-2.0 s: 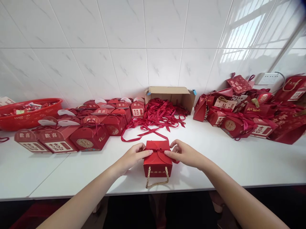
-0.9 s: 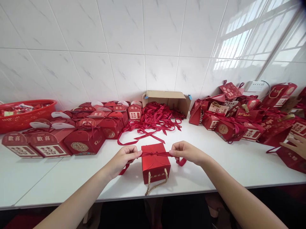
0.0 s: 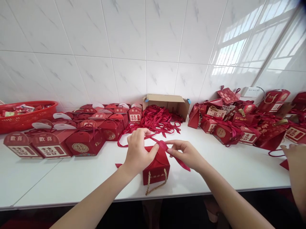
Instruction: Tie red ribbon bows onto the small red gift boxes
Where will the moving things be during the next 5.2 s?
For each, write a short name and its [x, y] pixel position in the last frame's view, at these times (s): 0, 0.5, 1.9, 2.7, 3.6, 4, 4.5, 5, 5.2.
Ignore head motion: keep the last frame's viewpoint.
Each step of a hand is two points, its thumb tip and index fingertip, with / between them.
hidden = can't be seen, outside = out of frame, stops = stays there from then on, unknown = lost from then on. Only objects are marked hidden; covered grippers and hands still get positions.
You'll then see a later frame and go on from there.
red gift box with gold rope handles: [156, 165] [155, 166] [153, 168] [153, 170] [149, 171] [149, 174] stops
red satin ribbon: [162, 146] [157, 149] [154, 148] [153, 150] [152, 152] [153, 157] [150, 157] [148, 161] [148, 161]
left hand: [155, 143]/[151, 136] [145, 149]/[139, 151] [153, 151]/[151, 147] [148, 151]/[149, 153] [149, 153]/[151, 154] [148, 157]/[151, 156] [147, 156]/[150, 151] [146, 151]/[151, 152] [146, 151]/[147, 155]
right hand: [166, 149]/[163, 146] [156, 149]/[155, 153] [151, 149]/[155, 159] [155, 152]/[152, 153] [158, 154]/[154, 152] [158, 162]/[159, 151] [161, 156]/[150, 155] [159, 166]/[145, 166] [158, 164]/[145, 167]

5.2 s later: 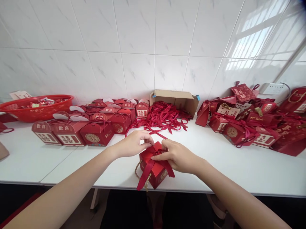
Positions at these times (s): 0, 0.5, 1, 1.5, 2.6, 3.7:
red satin ribbon: [154, 154] [153, 154] [154, 155] [157, 153] [161, 151] [160, 155]
left hand: [152, 145]/[153, 148] [157, 142]/[151, 152] [159, 145]/[153, 150] [161, 148]/[151, 151] [164, 151]/[159, 153] [163, 156]/[155, 155]
right hand: [164, 158]/[151, 160] [165, 156]/[153, 159] [168, 156]/[154, 159] [168, 152]/[162, 153] [164, 144]/[166, 148] [170, 145]/[171, 148]

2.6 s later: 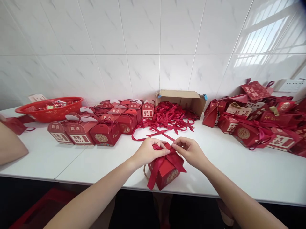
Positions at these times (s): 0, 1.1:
right hand: [172, 145]/[173, 149] [178, 146]/[178, 149]

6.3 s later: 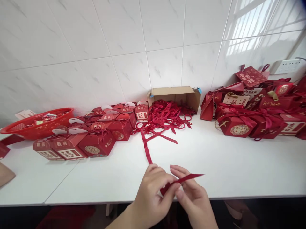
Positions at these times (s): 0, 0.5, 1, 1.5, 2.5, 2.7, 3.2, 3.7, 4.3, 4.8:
red satin ribbon: [150, 160] [191, 160] [199, 161] [204, 161] [184, 149] [183, 152] [181, 151] [178, 148] [172, 144] [165, 155]
red gift box with red cord handles: [142, 113] [142, 113] [143, 111] [147, 111] [159, 158] [155, 162] [157, 164] [157, 165] [153, 171] [142, 177]
left hand: [172, 180]/[174, 184] [162, 159]/[155, 167] [141, 108]/[138, 106] [142, 108]/[140, 109] [145, 149]/[144, 140] [150, 155]/[148, 138] [143, 150]/[155, 151] [143, 151]/[155, 151] [156, 148]/[162, 150] [147, 138]/[142, 128]
right hand: [178, 194]/[176, 175] [247, 149]/[243, 149] unknown

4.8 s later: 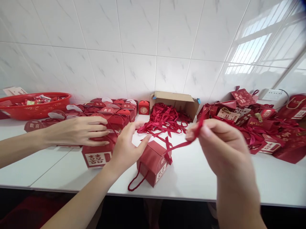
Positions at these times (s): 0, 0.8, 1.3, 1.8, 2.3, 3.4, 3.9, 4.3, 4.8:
red satin ribbon: [175, 148] [165, 155] [174, 159] [149, 150] [163, 152] [163, 153] [166, 153] stops
red gift box with red cord handles: [153, 163] [154, 165] [158, 171] [162, 170] stops
left hand: [150, 135]/[146, 125] [150, 146]/[147, 141] [148, 147]/[150, 148] [117, 150]/[114, 153] [143, 156]/[149, 151] [126, 124]/[129, 121] [156, 109]/[156, 107] [160, 111]/[160, 112] [160, 112]/[160, 110]
right hand: [198, 129]/[192, 134] [151, 143]/[152, 149] [151, 148]/[151, 153] [187, 152]/[183, 159] [185, 162]/[187, 147] [209, 131]/[202, 131] [196, 110]/[190, 111] [196, 108]/[192, 107] [187, 107]/[182, 105]

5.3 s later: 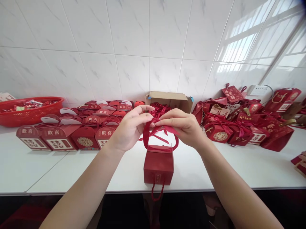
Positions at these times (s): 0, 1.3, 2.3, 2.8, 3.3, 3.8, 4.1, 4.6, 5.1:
red satin ribbon: [158, 127] [160, 154] [163, 155] [163, 154] [173, 148] [165, 148] [164, 150] [157, 147] [163, 146]
red gift box with red cord handles: [159, 166] [162, 165] [162, 164] [162, 162] [165, 166] [163, 164] stops
left hand: [154, 115]/[154, 109] [154, 155]/[149, 150] [157, 155]/[144, 160] [156, 152]/[141, 158] [169, 149]/[168, 142] [159, 147]/[160, 137] [155, 147]/[151, 150] [157, 141]/[147, 152] [161, 151]/[159, 147]
right hand: [164, 123]/[155, 126] [167, 161]/[166, 143] [169, 159]/[179, 165] [178, 151]/[183, 158] [179, 145]/[176, 147] [166, 150]/[160, 151] [165, 150]/[162, 153] [161, 152]/[157, 151] [163, 148]/[166, 159]

